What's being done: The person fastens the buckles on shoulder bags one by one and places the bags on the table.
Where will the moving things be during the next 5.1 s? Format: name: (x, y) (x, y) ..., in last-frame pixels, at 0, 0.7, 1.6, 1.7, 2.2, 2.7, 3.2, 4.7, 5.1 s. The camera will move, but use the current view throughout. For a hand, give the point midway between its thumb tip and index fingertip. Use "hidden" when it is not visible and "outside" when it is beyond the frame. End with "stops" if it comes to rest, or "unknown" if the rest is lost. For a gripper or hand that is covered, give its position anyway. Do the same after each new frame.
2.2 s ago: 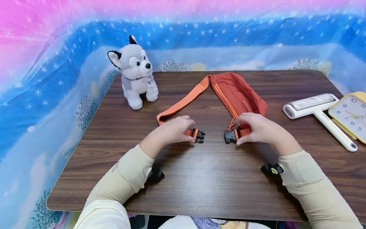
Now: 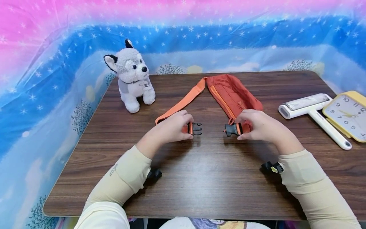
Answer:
left hand: (189, 130) (190, 127) (194, 125) (194, 125) (195, 125) (196, 126) (198, 127) (200, 128) (200, 128)
right hand: (231, 131) (234, 124) (232, 124) (231, 124) (230, 125) (229, 126) (228, 127) (222, 126) (222, 127)

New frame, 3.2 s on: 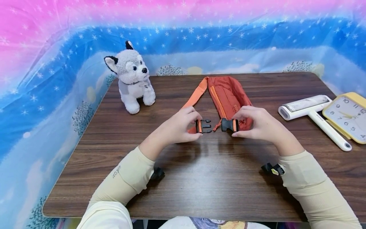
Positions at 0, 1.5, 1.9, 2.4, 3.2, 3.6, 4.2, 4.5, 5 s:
right hand: (227, 127) (222, 127) (221, 128) (221, 129) (220, 130) stops

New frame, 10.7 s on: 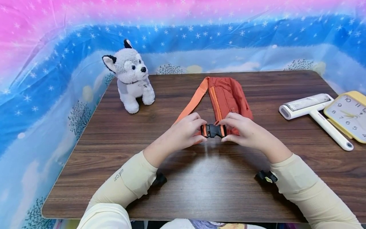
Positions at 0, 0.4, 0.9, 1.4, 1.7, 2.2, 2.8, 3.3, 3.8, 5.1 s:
left hand: (202, 132) (202, 132) (203, 132) (203, 133) (203, 132) (203, 134) (202, 135) (202, 136) (200, 143) (201, 150)
right hand: (215, 133) (215, 133) (215, 133) (214, 134) (213, 134) (213, 135) (212, 136) (213, 137) (210, 142) (214, 149)

